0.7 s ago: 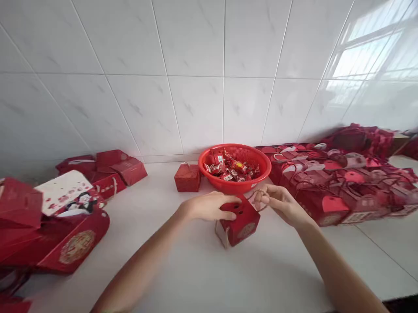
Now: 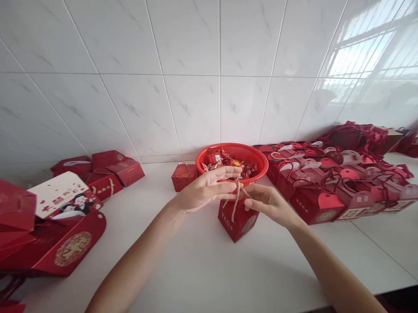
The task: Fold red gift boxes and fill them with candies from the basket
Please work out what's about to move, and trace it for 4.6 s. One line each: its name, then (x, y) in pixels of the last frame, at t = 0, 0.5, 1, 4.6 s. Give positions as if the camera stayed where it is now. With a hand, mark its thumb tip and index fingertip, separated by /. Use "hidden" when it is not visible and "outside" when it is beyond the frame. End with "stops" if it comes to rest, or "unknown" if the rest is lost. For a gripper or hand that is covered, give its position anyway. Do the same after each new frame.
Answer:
red gift box with gold rope handles: (238, 217) (237, 214) (256, 223) hidden
pink-red gift box with white lining and dark red cords: (108, 162) (108, 162) (108, 162) (149, 131)
left hand: (238, 184)/(245, 172) (238, 191)/(253, 171) (243, 195)/(252, 174) (146, 135)/(142, 136)
right hand: (243, 202)/(240, 200) (237, 204)/(239, 197) (256, 202)/(260, 206) (227, 253)/(220, 247)

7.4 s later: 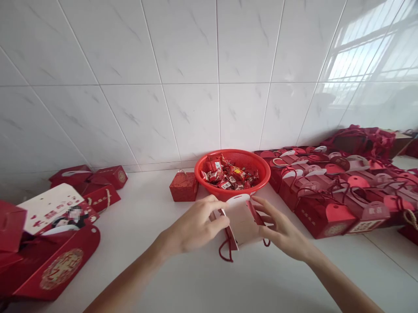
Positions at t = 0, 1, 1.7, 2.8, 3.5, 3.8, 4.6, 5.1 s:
pink-red gift box with white lining and dark red cords: (242, 223) (226, 232) stops
red snack packet with yellow lettering: (236, 171) (236, 171) (236, 171) (231, 164) (217, 160) (218, 160) (219, 162) (221, 163)
left hand: (225, 220)/(235, 209) (202, 233)/(214, 202) (220, 179)/(223, 177) (230, 162)/(227, 163) (213, 154)/(214, 158) (217, 154)/(216, 158) (219, 155)/(218, 159) (223, 155)/(223, 159)
right hand: (253, 228)/(246, 199) (256, 195)/(250, 196) (236, 179)/(232, 168) (238, 154)/(240, 163) (232, 184)/(232, 179) (231, 180)/(231, 174) (237, 175)/(238, 175) (234, 163)/(236, 164)

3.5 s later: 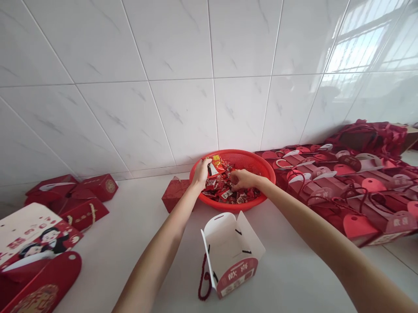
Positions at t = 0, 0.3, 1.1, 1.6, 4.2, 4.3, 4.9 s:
red snack packet with yellow lettering: (215, 165) (216, 166) (218, 168) (220, 169) (221, 204) (222, 205) (226, 197)
small dark red candy packet: hidden hidden (234, 175) (235, 173) (219, 271) stops
left hand: (210, 159)/(211, 164) (215, 159)/(213, 164) (217, 161)/(216, 164) (221, 161)/(222, 165) unknown
right hand: (233, 191)/(232, 185) (232, 186)/(232, 180) (238, 181)/(238, 180) (234, 169)/(237, 169) (220, 201)/(229, 203) (218, 201)/(226, 202) (230, 194)/(232, 193)

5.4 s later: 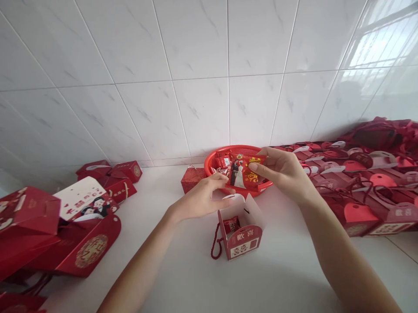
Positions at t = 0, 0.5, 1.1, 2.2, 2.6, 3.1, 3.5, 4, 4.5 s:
pink-red gift box with white lining and dark red cords: (240, 229) (239, 242) (236, 226) (229, 222) (239, 223) (239, 218) stops
red snack packet with yellow lettering: (247, 173) (249, 186) (244, 197) (238, 220) stops
left hand: (237, 201)/(239, 193) (217, 226)/(232, 228) (218, 213)/(237, 208) (212, 213)/(236, 194) (230, 212)/(240, 202) (234, 181)/(238, 184) (237, 186)/(241, 178) (240, 175)/(244, 172) (244, 165)/(245, 161)
right hand: (249, 165)/(252, 169) (256, 184)/(255, 183) (249, 197)/(244, 194) (243, 207)/(235, 203) (251, 166)/(249, 166) (248, 191)/(236, 173) (252, 185)/(247, 176) (247, 166)/(252, 168) (245, 160)/(245, 164)

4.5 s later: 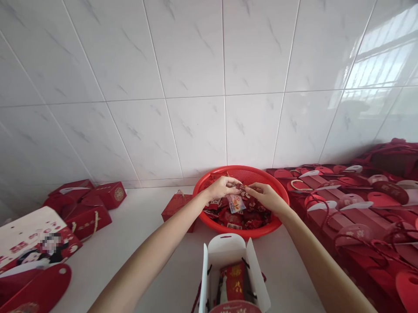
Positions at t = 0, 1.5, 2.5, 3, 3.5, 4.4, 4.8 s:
pale translucent candy packet: (235, 203) (240, 184) (242, 187) (238, 185) (235, 188) (238, 183) (247, 175)
left hand: (242, 194)/(244, 188) (231, 181)/(233, 174) (236, 183)/(238, 177) (218, 204)/(211, 200) (229, 220)/(222, 204) (232, 191)/(232, 187) (228, 178)/(231, 187)
right hand: (244, 189)/(244, 192) (244, 201)/(248, 204) (245, 194)/(245, 195) (242, 192)/(240, 191) (241, 194)/(236, 194) (244, 189)/(238, 187) (250, 180)/(247, 181)

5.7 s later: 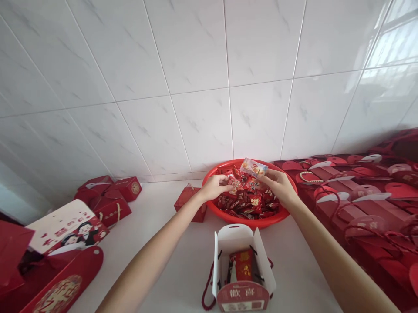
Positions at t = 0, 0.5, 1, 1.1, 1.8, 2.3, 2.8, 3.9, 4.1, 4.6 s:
pale translucent candy packet: (253, 169) (252, 171) (250, 172) (250, 174) (247, 177) (247, 178) (248, 177) (251, 174) (249, 172) (246, 196)
white and red patterned candy packet: (233, 183) (228, 177) (239, 192) (240, 194) (246, 201) (243, 201) (240, 197) hidden hidden hidden
left hand: (236, 187)/(231, 187) (230, 182)/(228, 180) (228, 191)/(238, 200) (230, 193)/(239, 202) (239, 199)/(242, 211) (241, 202)/(236, 211) (234, 195)/(240, 204) (221, 199)/(227, 196) (224, 191)/(228, 189) (221, 189)/(225, 186)
right hand: (256, 173)/(253, 175) (254, 176)/(253, 178) (252, 179)/(251, 181) (251, 181)/(252, 184) (250, 183)/(248, 185) (250, 183)/(251, 188) (250, 182)/(251, 185) (252, 180)/(253, 184) (252, 178)/(251, 182) (255, 185)/(265, 198)

